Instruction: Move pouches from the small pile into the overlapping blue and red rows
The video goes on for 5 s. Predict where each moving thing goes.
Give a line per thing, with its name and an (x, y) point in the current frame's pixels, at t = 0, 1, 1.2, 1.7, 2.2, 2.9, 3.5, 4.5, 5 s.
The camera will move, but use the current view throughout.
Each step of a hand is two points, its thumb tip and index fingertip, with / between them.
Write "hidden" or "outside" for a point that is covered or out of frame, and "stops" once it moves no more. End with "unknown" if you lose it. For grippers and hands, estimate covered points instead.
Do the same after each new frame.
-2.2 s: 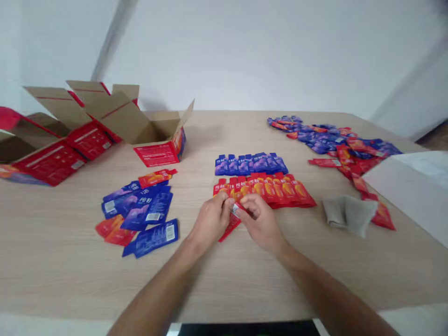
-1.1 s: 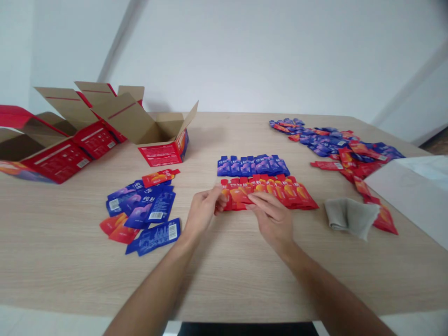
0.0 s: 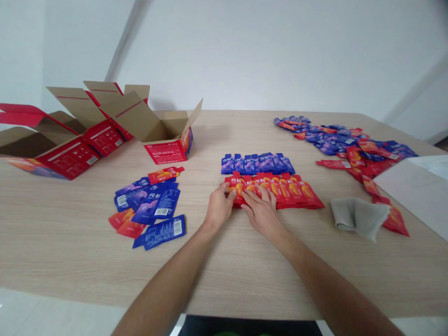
red pouch: (164, 175) (164, 175) (164, 175) (164, 175) (171, 172) (230, 183) (246, 183) (240, 215) (243, 208)
left hand: (234, 191)/(234, 184) (232, 196)/(238, 192) (229, 196)/(235, 190) (186, 186)/(187, 182) (175, 174)/(177, 173) (232, 180)/(234, 180) (250, 199)/(248, 208) (240, 191)/(239, 193) (225, 182)/(232, 195)
right hand: (244, 205)/(241, 194) (245, 205)/(241, 197) (242, 206)/(240, 196) (205, 196)/(201, 192) (205, 197)/(200, 192) (236, 197)/(235, 204) (250, 200)/(251, 209) (243, 206)/(244, 214) (249, 202)/(244, 198)

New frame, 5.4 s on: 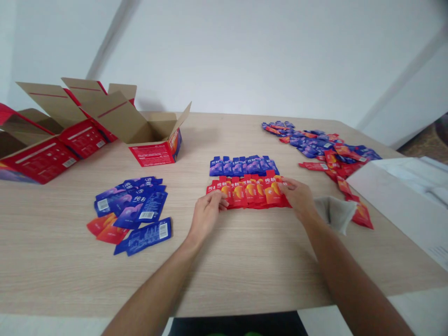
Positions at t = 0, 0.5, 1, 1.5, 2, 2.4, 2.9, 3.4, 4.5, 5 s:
blue pouch: (148, 236) (148, 236) (148, 236) (133, 245) (173, 226) (223, 194) (222, 187) (207, 200) (255, 164) (256, 165)
left hand: (221, 192)/(227, 199) (225, 196)/(231, 204) (219, 206)/(226, 206) (174, 226)/(179, 218) (184, 206)/(190, 208) (221, 195)/(226, 188) (215, 191)/(208, 182) (202, 181)/(200, 191) (212, 195)/(217, 194) (210, 197)/(217, 195)
right hand: (279, 184)/(279, 180) (279, 183)/(278, 183) (280, 184)/(279, 183) (234, 197)/(229, 198) (223, 205)/(217, 210) (239, 187)/(224, 201) (233, 195)/(232, 202) (219, 207)/(220, 215) (250, 165)/(250, 169) unknown

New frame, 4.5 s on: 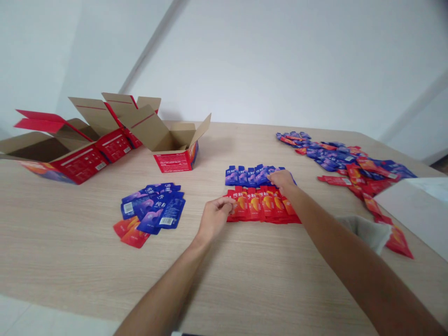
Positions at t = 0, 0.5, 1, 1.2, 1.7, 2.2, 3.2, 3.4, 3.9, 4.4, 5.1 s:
blue pouch: (171, 213) (171, 213) (171, 213) (171, 213) (171, 213) (171, 213) (200, 202) (202, 198) (235, 203) (249, 199) (236, 213)
left hand: (231, 205)/(236, 204) (229, 207)/(236, 206) (222, 206)/(230, 204) (223, 206)/(231, 204) (223, 207)/(231, 205) (222, 207)/(230, 207) (201, 209)/(202, 204) (200, 201)/(202, 203) (228, 198)/(228, 205) (247, 213)/(244, 216) (235, 199)/(234, 202)

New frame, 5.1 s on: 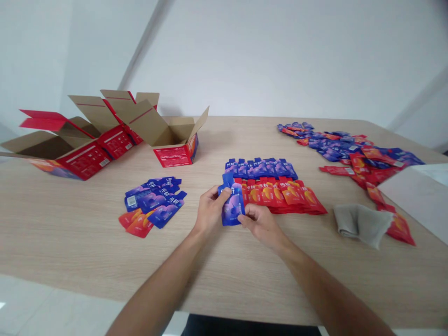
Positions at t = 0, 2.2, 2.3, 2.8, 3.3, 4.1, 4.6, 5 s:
blue pouch: (232, 203) hidden (266, 170) stops
blue pouch: (166, 212) (166, 212) (166, 212) (159, 215) (189, 207) (228, 211) (238, 191) (239, 195)
left hand: (232, 190)/(232, 193) (219, 196)/(226, 196) (215, 195)/(222, 195) (190, 201)/(191, 195) (202, 204)/(201, 197) (228, 189)/(225, 196) (243, 209)/(238, 217) (247, 208)/(241, 214)

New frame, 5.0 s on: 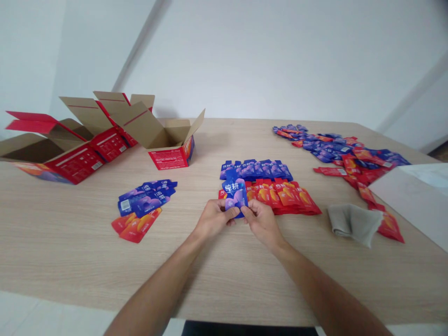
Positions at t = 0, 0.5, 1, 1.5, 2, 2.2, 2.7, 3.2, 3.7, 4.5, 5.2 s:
blue pouch: (235, 197) (230, 200) (230, 201) (242, 168) (247, 171) stops
blue pouch: (146, 203) (146, 203) (146, 203) (146, 203) (146, 203) (146, 203) (146, 203) (145, 205) (184, 205) (227, 198) (227, 193)
left hand: (243, 210)/(238, 216) (229, 195)/(221, 207) (225, 192)/(222, 206) (223, 196)/(225, 207) (224, 199)/(226, 209) (224, 201)/(226, 210) (209, 198)/(215, 202) (172, 198)/(170, 193) (198, 201)/(193, 196) (229, 197)/(224, 201) (233, 208)/(228, 215)
right hand: (240, 207)/(243, 215) (237, 210)/(241, 219) (240, 208)/(244, 220) (248, 170)/(248, 166) (248, 173)/(247, 175) (248, 173)/(249, 176) (241, 173)/(241, 174) (215, 197)/(211, 201) (228, 213)/(224, 218) (232, 204)/(234, 215) (234, 204)/(237, 215)

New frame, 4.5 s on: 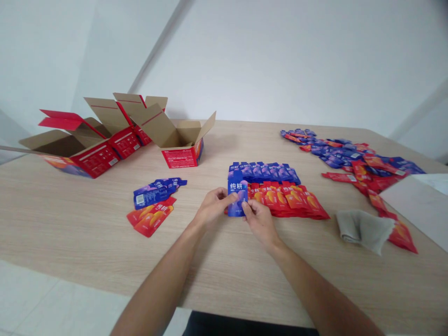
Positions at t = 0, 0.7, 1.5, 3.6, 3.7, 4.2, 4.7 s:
blue pouch: (237, 196) (238, 191) (239, 193) hidden (288, 173) stops
left hand: (239, 196)/(234, 200) (242, 207)/(237, 213) (234, 193)/(231, 200) (236, 202)/(238, 208) (235, 202)/(237, 208) (212, 194)/(216, 193) (176, 193)/(171, 189)

